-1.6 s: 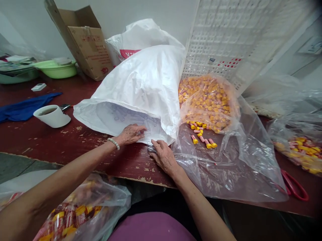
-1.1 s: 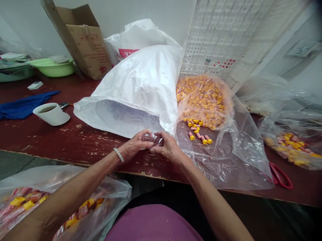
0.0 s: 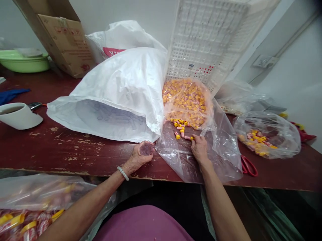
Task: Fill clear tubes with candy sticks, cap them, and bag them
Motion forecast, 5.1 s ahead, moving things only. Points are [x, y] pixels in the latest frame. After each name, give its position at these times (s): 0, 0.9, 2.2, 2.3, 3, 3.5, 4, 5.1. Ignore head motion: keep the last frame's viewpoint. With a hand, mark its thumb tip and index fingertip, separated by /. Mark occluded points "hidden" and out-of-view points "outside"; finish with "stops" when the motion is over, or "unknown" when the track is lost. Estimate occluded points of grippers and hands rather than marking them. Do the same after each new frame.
bunch of clear tubes: [146, 149] [147, 150] [147, 150] [147, 150] [145, 153] [140, 158] [143, 159] [149, 154]
pink candy stick with yellow cap: [179, 140] [155, 146] [154, 147] [154, 146] [153, 151] [148, 154] [152, 153] [151, 147]
pink candy stick with yellow cap: [189, 138] [189, 138] [151, 142] [152, 141] [141, 145] [148, 138] [143, 149] [153, 149]
left hand: [155, 156]/[152, 146] [152, 158]/[154, 150] [152, 157]/[153, 151] [151, 157]/[154, 150] [148, 161]/[152, 153] [145, 167]/[148, 156] [151, 166]/[152, 156] [152, 161]/[154, 152]
right hand: [194, 138]/[192, 135] [161, 149]/[154, 140] [161, 140]/[156, 133] [164, 140]/[158, 137] [149, 141]/[146, 137] [149, 140]/[148, 133] [145, 153]/[146, 150] [159, 149]/[153, 145]

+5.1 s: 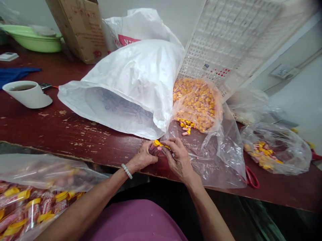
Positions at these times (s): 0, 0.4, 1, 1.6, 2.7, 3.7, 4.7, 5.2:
bunch of clear tubes: [154, 150] [153, 149] [154, 148] [156, 150] [137, 164] hidden hidden hidden
pink candy stick with yellow cap: [186, 133] [186, 133] [189, 131] [165, 148] hidden hidden hidden hidden
left hand: [156, 158]/[159, 149] [156, 158]/[159, 148] [157, 157]/[159, 149] [156, 156]/[159, 150] [147, 173]/[147, 168] [33, 158]/[35, 147] [121, 111]/[130, 106] [123, 110]/[128, 110]
right hand: [166, 147]/[161, 142] [166, 157]/[157, 147] [188, 135]/[187, 135] [156, 150]/[155, 144] [129, 176]/[129, 153] [147, 147]/[144, 141] [143, 121]/[143, 118] [140, 116]/[141, 113]

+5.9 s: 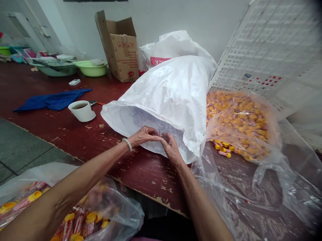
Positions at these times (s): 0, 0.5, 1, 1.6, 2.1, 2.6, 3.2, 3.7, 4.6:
bunch of clear tubes: [159, 135] [166, 147] [175, 156] [189, 174] [194, 178] [194, 177] [202, 187] [200, 182] [195, 182]
pink candy stick with yellow cap: hidden hidden hidden [222, 162] [209, 182] [200, 178] [210, 192] [207, 183] [199, 178]
pink candy stick with yellow cap: hidden hidden hidden hidden [246, 178] [229, 165] [214, 186] [209, 180] [199, 172]
left hand: [159, 138]/[158, 138] [175, 154]/[174, 144] [186, 169]/[179, 156] [204, 192]/[196, 177] [205, 194]/[197, 182] [211, 194]/[199, 178] [220, 211]/[210, 192] [216, 202]/[212, 187] [209, 192]/[203, 183]
right hand: [160, 138]/[161, 136] [164, 159]/[171, 139] [223, 152]/[222, 145] [221, 166]/[217, 158] [212, 195]/[215, 184] [222, 162]/[223, 157] [215, 173]/[214, 174] [194, 203]/[214, 174] [194, 193]/[199, 174]

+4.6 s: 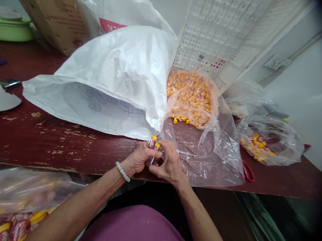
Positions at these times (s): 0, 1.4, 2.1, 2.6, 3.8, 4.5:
bunch of clear tubes: [153, 151] [151, 146] [156, 149] [156, 149] outside hidden
pink candy stick with yellow cap: hidden [179, 120] [162, 147] [162, 147] hidden hidden
plastic bag of filled candy tubes: [33, 209] [33, 209] [33, 209] [33, 209] outside outside
left hand: [163, 155]/[160, 150] [161, 151]/[154, 145] [163, 158]/[162, 148] [161, 158]/[163, 148] outside outside
right hand: [152, 160]/[156, 144] [175, 119]/[175, 119] [167, 154]/[159, 145] [160, 162]/[160, 140] [81, 184]/[81, 187] [53, 181]/[65, 159]

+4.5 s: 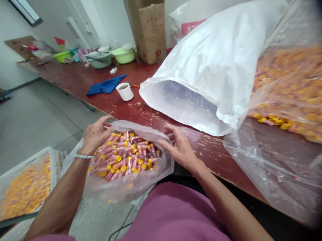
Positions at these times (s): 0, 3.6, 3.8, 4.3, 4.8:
bunch of clear tubes: hidden [268, 181] [247, 173] [212, 161] [194, 148]
left hand: [112, 128]/[111, 117] [297, 203]/[275, 183] [258, 171]/[247, 160] [222, 147]/[220, 144] [205, 145]/[203, 139]
right hand: [161, 141]/[164, 131] [240, 190]/[264, 160] [245, 190]/[255, 158] [264, 125]/[262, 120] [284, 128]/[273, 126]

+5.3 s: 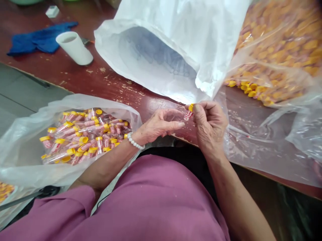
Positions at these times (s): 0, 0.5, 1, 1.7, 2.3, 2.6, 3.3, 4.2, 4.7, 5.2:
bunch of clear tubes: [174, 117] [176, 112] [187, 113] [200, 120] [205, 119] [208, 123] [196, 131] [193, 130] hidden hidden
pink candy stick with yellow cap: [189, 112] [181, 109] [191, 110] [204, 116] [210, 119] [212, 118] [194, 125] [191, 123] hidden hidden
pink candy stick with yellow cap: hidden hidden hidden [237, 100] [224, 110] hidden hidden hidden hidden hidden
left hand: [186, 124]/[187, 118] [190, 121]/[185, 120] [202, 114]/[198, 108] [216, 121]/[207, 118] [215, 126]/[215, 122] [216, 133]/[216, 131] [203, 139]/[207, 133] [207, 138]/[213, 131] unknown
right hand: [199, 106]/[198, 110] [189, 109]/[184, 108] [244, 93]/[244, 92] [231, 102]/[233, 96] [234, 114]/[225, 103] [219, 123]/[224, 102] [187, 138]/[192, 123] [181, 143]/[187, 118] [235, 104]/[243, 97] [234, 106]/[240, 102]

